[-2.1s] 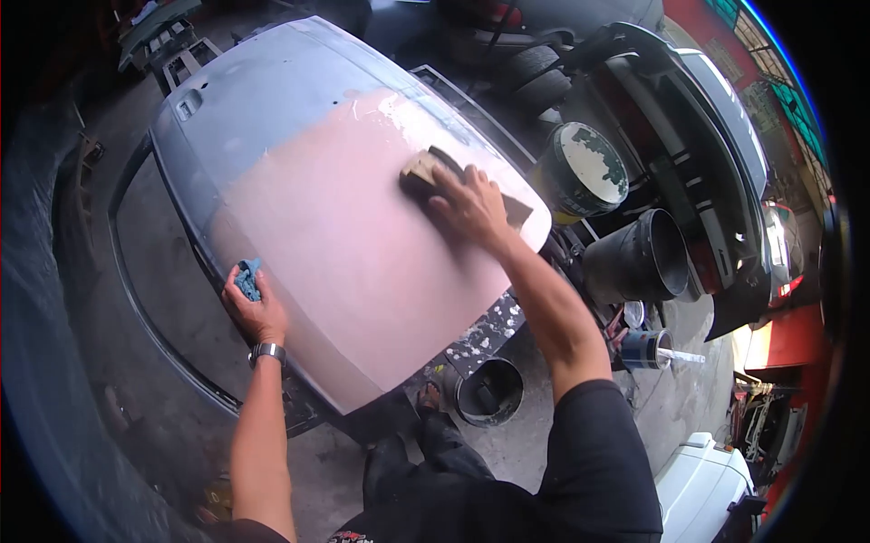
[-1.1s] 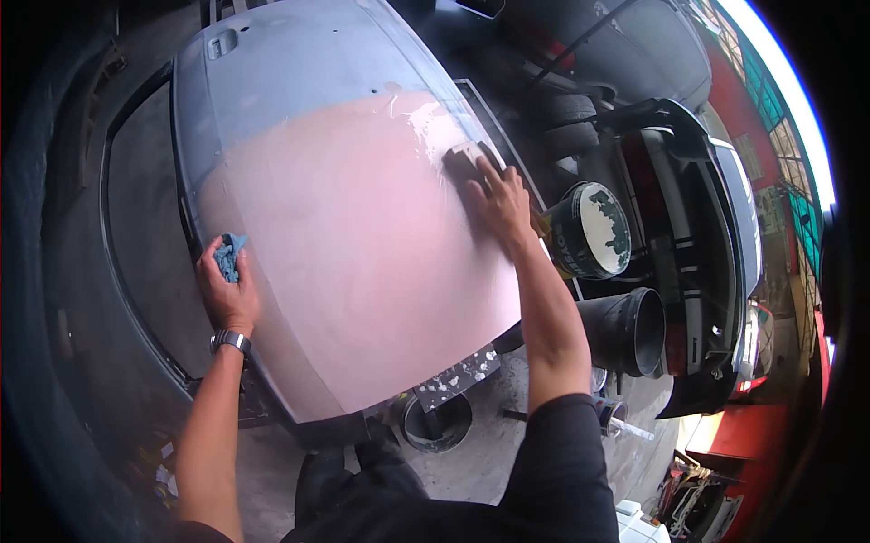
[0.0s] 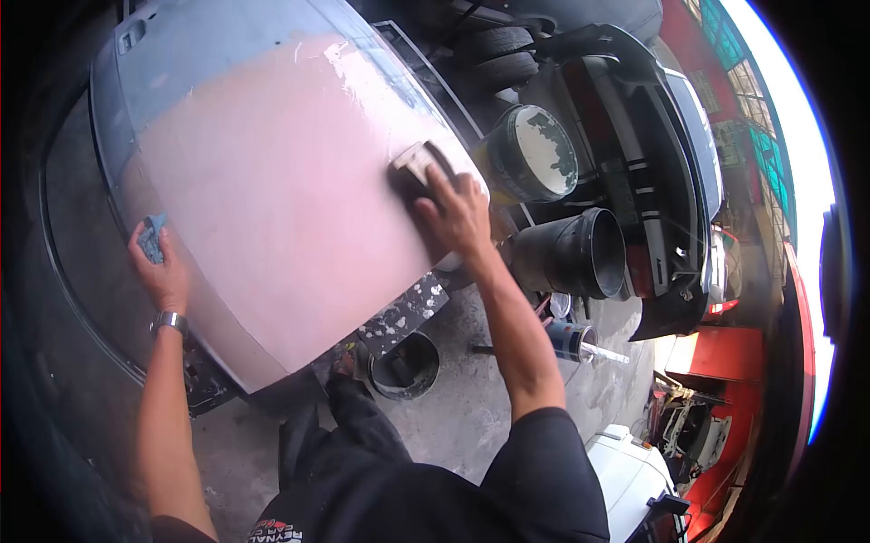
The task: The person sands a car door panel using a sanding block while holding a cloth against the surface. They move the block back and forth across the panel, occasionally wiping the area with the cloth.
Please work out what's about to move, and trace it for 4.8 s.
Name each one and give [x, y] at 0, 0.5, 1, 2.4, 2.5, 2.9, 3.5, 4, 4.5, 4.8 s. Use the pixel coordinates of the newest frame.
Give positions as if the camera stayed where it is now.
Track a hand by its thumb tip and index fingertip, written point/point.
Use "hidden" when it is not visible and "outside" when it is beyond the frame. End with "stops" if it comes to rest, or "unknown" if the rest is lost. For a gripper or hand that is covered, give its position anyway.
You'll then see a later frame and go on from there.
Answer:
wooden sanding block with sandpaper: [430, 182] [428, 221] [408, 249] [338, 102] [332, 129] [305, 143] [327, 124] [338, 210] [351, 255] [371, 91]
right hand: [418, 203]/[430, 168] [413, 250]/[423, 208] [397, 281]/[402, 238] [321, 115]/[334, 83] [316, 147]/[328, 109] [293, 163]/[298, 122] [313, 144]/[321, 105] [335, 241]/[329, 192] [348, 291]/[337, 243] [355, 104]/[372, 77]

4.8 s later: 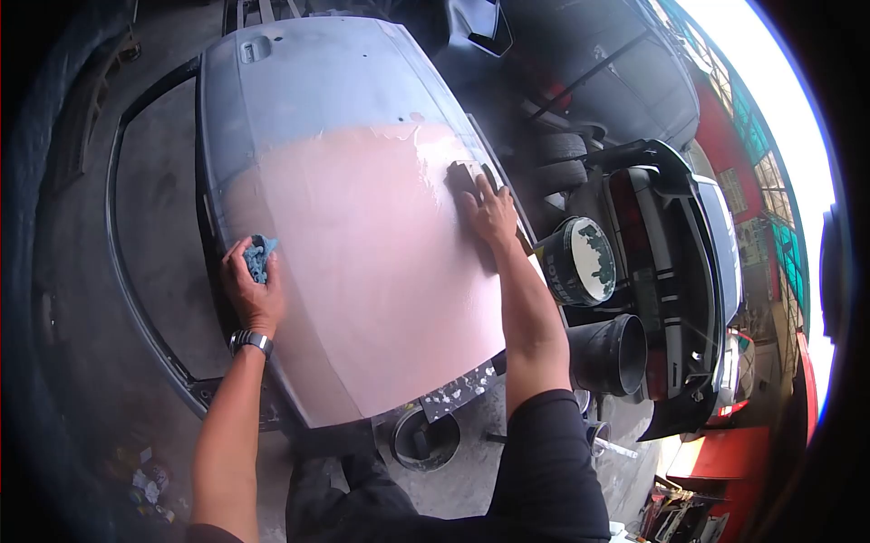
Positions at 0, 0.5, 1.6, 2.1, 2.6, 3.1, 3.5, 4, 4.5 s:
wooden sanding block with sandpaper: [477, 190] [478, 230] [436, 335] [441, 364] [456, 317] [476, 248] [446, 243] [409, 330] [405, 369]
right hand: [463, 198]/[479, 178] [462, 246]/[475, 212] [421, 360]/[439, 323] [423, 390]/[438, 352] [442, 342]/[455, 305] [461, 258]/[475, 230] [433, 259]/[447, 224] [396, 357]/[407, 316] [384, 395]/[401, 358]

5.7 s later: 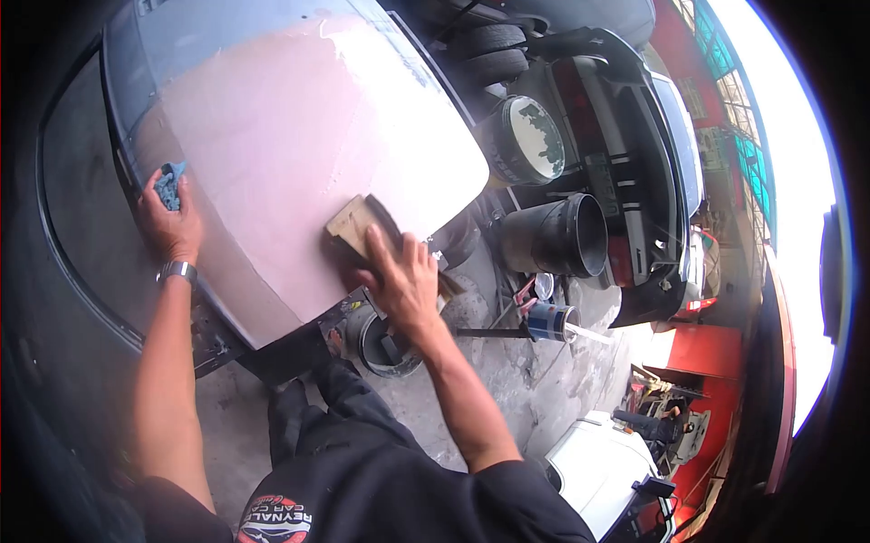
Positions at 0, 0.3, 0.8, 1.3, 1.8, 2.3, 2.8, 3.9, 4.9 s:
wooden sanding block with sandpaper: [377, 240] [444, 139] [438, 126] [438, 155] [427, 195] [423, 216] [425, 222] [439, 219] [403, 135]
right hand: [358, 273]/[371, 227] [431, 149]/[447, 128] [425, 136]/[439, 114] [425, 172]/[440, 144] [411, 221]/[426, 184] [407, 245]/[423, 207] [406, 252]/[422, 211] [421, 246]/[435, 206] [386, 159]/[401, 123]

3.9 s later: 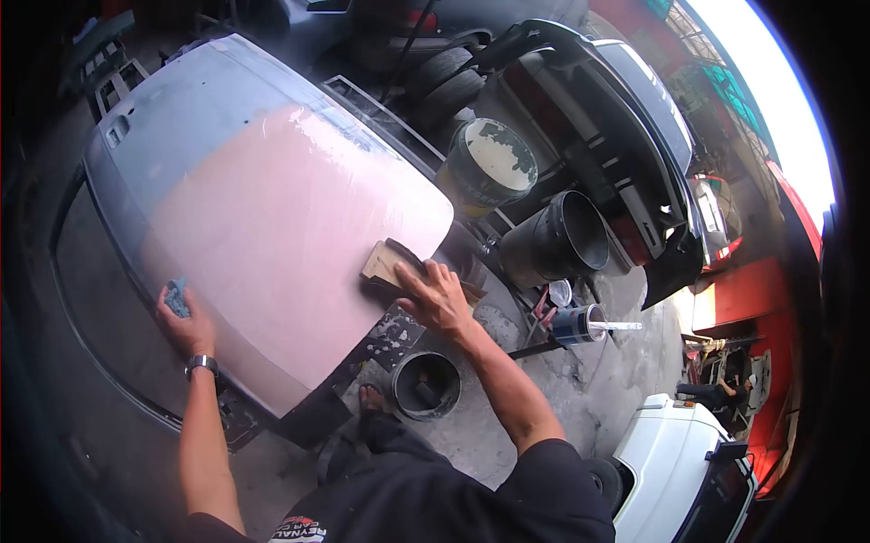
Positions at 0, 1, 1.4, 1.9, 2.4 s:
wooden sanding block with sandpaper: [405, 273] [353, 207] [326, 181] [299, 232] [347, 270]
right hand: [397, 301]/[396, 263] [345, 233]/[348, 197] [317, 197]/[320, 166] [298, 259]/[288, 221] [350, 298]/[336, 261]

